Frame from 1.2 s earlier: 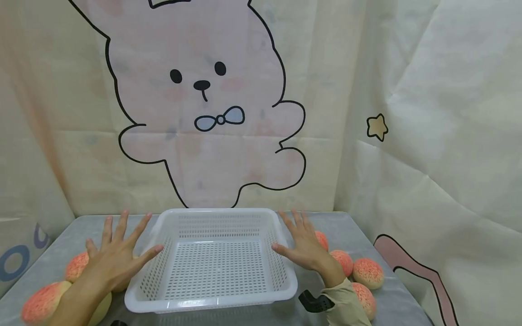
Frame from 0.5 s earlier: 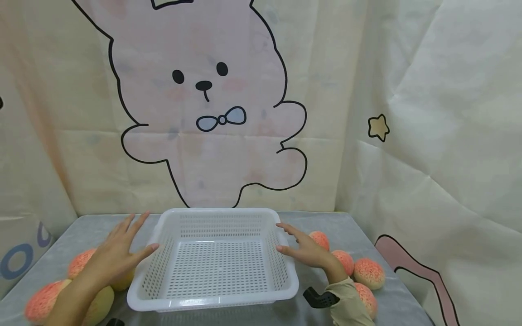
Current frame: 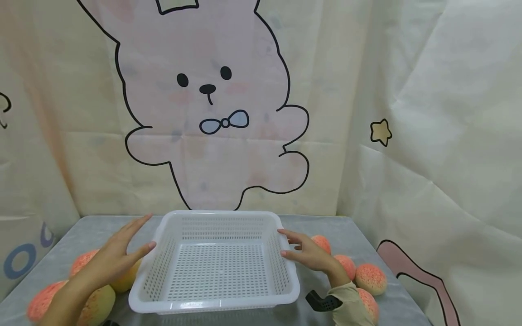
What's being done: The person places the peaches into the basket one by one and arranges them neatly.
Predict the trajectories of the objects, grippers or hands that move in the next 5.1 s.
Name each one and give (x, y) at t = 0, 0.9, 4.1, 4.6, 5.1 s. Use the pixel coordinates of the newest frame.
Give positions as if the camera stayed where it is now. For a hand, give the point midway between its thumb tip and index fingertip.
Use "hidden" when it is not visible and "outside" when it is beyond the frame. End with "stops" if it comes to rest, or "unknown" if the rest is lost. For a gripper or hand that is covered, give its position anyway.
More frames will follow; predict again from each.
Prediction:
pink and yellow peach: (47, 302) (47, 302) (50, 299) (43, 293) (44, 285)
left hand: (155, 230) (124, 239) (55, 289) (49, 283) (49, 276)

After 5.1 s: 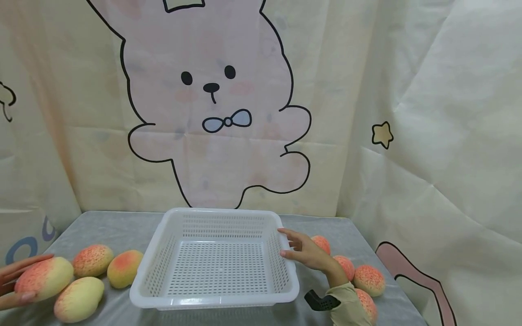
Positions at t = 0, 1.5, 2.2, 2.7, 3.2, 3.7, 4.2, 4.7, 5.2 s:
pink and yellow peach: (46, 279) (81, 246) (111, 233) (129, 224) (151, 220) (168, 218) (185, 220) (193, 226) (192, 234)
left hand: (50, 270) (82, 241) (110, 229) (130, 221) (152, 219) (171, 217) (191, 219) (199, 226) (197, 235)

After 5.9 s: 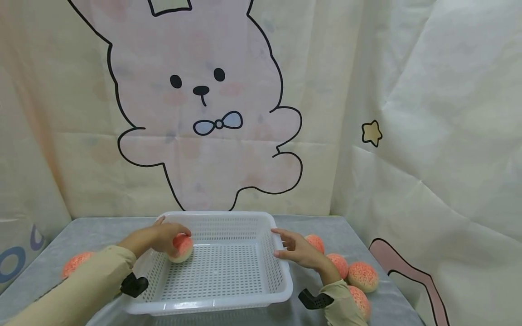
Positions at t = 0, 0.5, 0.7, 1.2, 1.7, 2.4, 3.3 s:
left hand: (186, 248) (187, 240) (188, 234) (181, 226) (164, 222) (123, 223) (80, 257)

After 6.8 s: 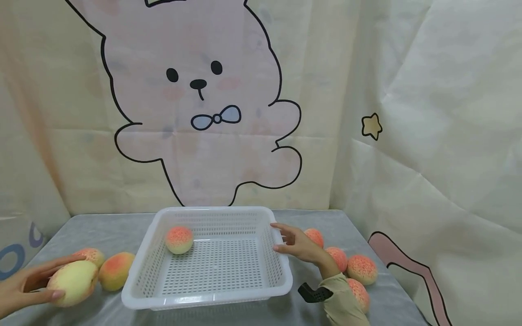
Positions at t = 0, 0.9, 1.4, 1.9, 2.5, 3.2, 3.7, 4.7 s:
pink and yellow peach: hidden (104, 247) (127, 237) (146, 235) (159, 234) (167, 245) (168, 254) (168, 263)

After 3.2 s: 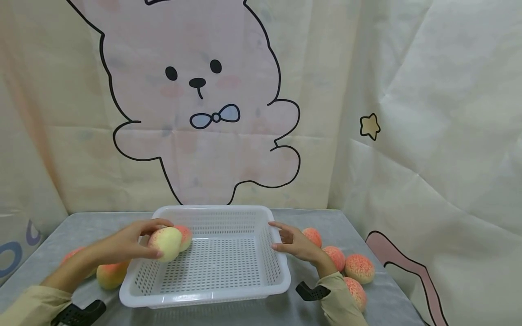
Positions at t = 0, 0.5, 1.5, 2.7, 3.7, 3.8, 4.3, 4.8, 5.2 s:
pink and yellow peach: (166, 244) (167, 253) (167, 262) (184, 264) stops
left hand: (171, 241) (172, 251) (176, 263) (175, 251) (150, 232) (146, 230) (109, 223) (88, 228) (80, 237)

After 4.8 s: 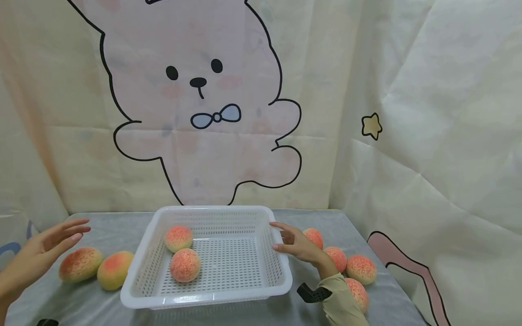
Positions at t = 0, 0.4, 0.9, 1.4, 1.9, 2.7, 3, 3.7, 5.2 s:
pink and yellow peach: (81, 264) (81, 264) (82, 263) (80, 261) (80, 254) (91, 226) (99, 225) (134, 228) (194, 254)
left hand: (88, 229) (80, 238) (87, 255) (88, 256) (84, 248) (91, 223) (101, 222) (142, 225) (201, 253)

